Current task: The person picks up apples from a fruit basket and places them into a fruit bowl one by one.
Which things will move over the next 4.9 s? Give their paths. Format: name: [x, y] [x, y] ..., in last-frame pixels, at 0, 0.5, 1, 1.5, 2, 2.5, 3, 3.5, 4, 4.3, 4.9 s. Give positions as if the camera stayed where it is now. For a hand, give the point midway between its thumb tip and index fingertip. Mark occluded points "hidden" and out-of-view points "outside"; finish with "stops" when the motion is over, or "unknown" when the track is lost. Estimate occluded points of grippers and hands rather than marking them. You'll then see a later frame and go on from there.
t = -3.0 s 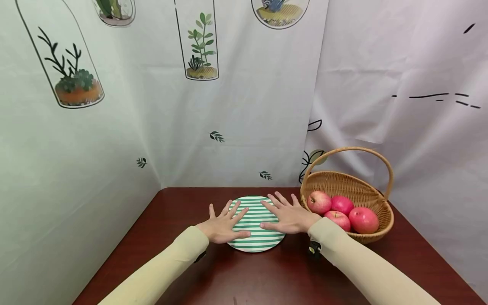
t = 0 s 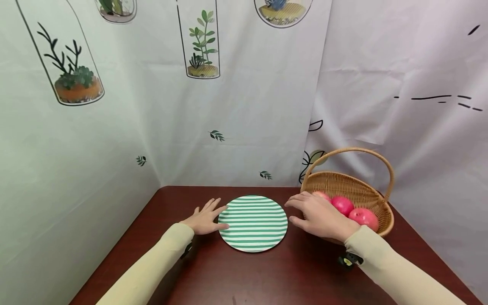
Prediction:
right hand: [286, 214] [293, 211] [301, 210] [304, 207] [309, 206] [317, 198] [318, 193] [319, 188] [320, 186] [320, 185] [317, 193]

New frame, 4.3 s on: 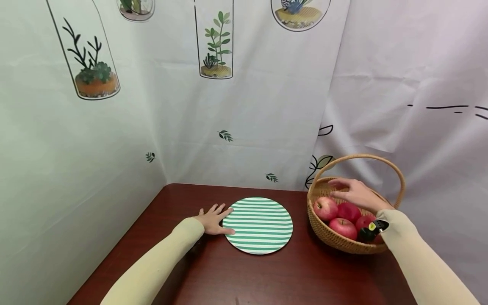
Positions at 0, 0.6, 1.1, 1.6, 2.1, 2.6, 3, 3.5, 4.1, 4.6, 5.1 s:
right hand: [328, 190] [325, 198] [322, 203] [322, 206] [322, 207] [321, 207] [321, 206] [319, 205] [316, 205] stops

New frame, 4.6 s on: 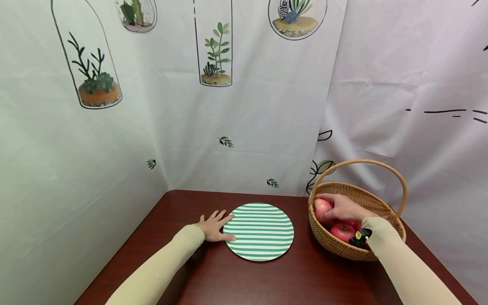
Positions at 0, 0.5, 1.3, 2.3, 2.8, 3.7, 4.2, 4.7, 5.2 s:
pinkish-red apple: [324, 210] [325, 210] [328, 208] [331, 207] [333, 208] [335, 210] [331, 211] [324, 211] [314, 211]
right hand: [315, 209] [316, 209] [320, 208] [321, 208] [322, 209] [326, 211] [320, 212] [314, 212] [305, 212]

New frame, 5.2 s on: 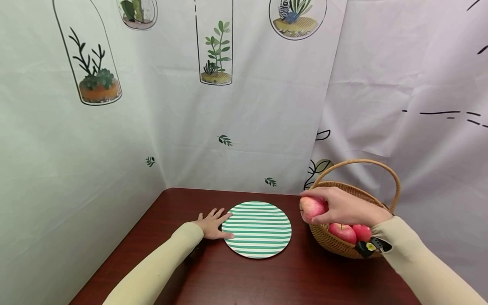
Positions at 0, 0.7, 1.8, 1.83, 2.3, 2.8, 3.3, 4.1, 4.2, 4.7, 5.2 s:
pinkish-red apple: [313, 209] [300, 208] [282, 208] [282, 209] [275, 206] [269, 205] [264, 207] [257, 210] [256, 210] [252, 212] [249, 211]
right hand: [304, 210] [291, 210] [273, 211] [272, 211] [266, 208] [260, 206] [255, 211] [249, 212] [248, 212] [245, 213] [243, 212]

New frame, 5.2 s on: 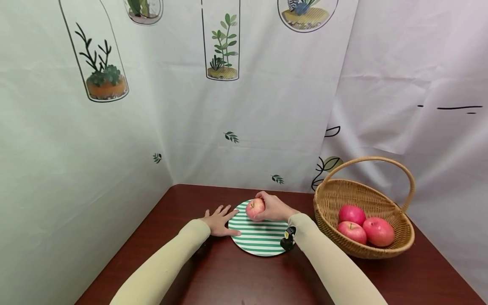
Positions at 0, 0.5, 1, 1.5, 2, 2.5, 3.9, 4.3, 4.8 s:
right hand: [250, 210] [249, 210] [248, 208] [246, 208] [246, 208] [245, 207] [253, 206] [257, 208] [264, 210]

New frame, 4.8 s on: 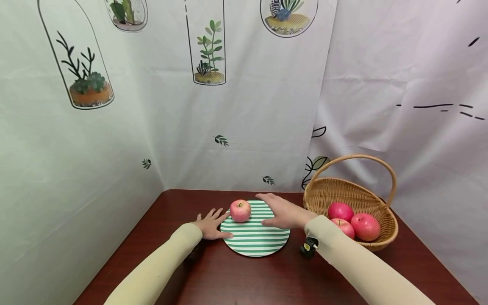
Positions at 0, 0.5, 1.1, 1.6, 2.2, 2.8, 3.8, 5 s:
right hand: [255, 211] [263, 212] [275, 212] [287, 211] [296, 208] [304, 207] [317, 204] [325, 206]

